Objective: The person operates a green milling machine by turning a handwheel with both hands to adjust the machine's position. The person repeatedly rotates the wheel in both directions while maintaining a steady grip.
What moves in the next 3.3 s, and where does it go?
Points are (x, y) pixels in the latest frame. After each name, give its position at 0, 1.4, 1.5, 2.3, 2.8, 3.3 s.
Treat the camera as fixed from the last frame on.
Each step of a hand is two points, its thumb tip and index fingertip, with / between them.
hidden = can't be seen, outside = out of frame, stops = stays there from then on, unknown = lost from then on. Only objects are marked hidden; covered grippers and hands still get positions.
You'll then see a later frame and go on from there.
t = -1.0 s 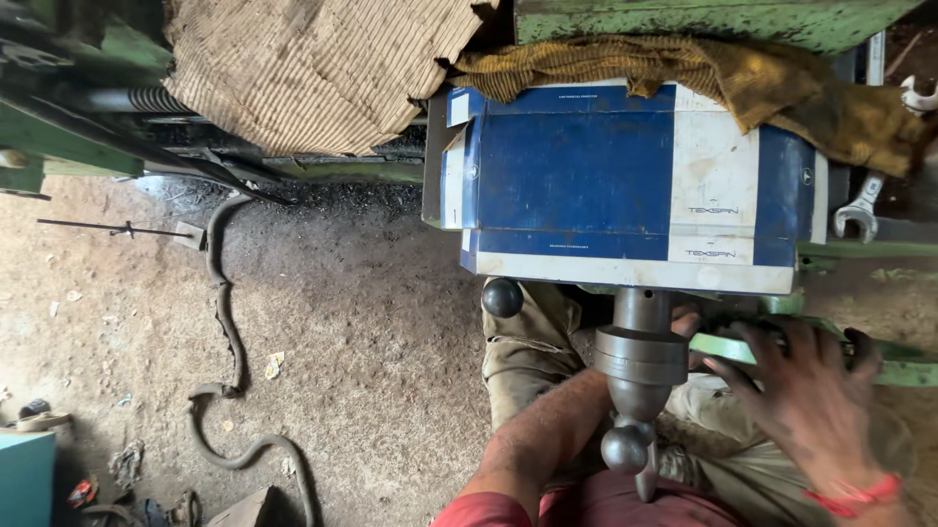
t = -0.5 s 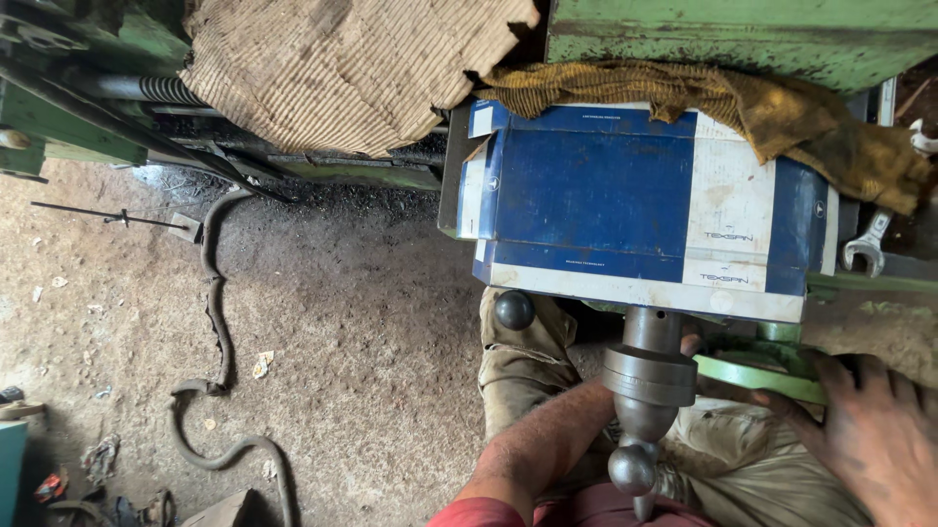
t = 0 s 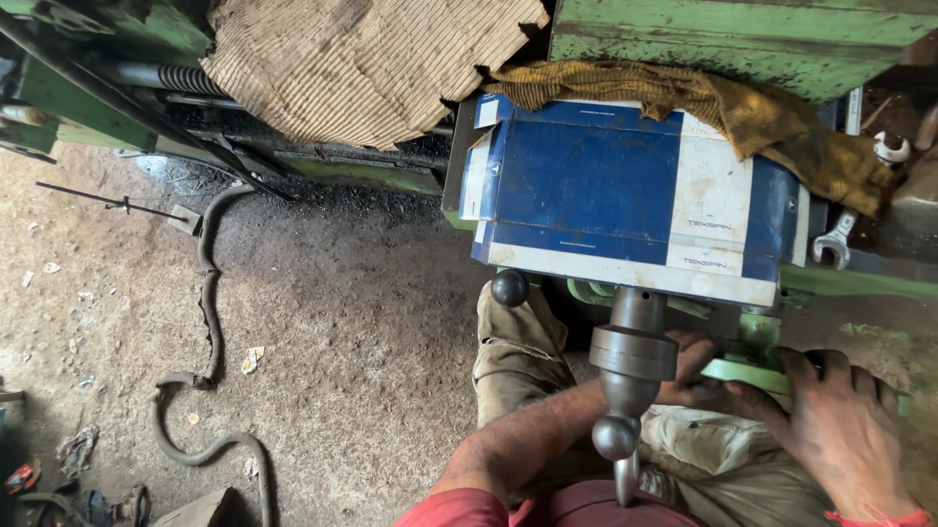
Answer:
green handwheel: (791, 385) (780, 376) (780, 376) (774, 376) (747, 385) (750, 383)
left hand: (714, 390)/(705, 356) (706, 378)/(696, 352) (704, 377)/(695, 352) (690, 370)/(698, 360) (680, 374)/(672, 340) (690, 368)/(678, 326)
right hand: (738, 398)/(787, 355) (787, 395)/(831, 372) (785, 394)/(829, 372) (780, 394)/(823, 367) (758, 406)/(807, 377) (751, 405)/(800, 369)

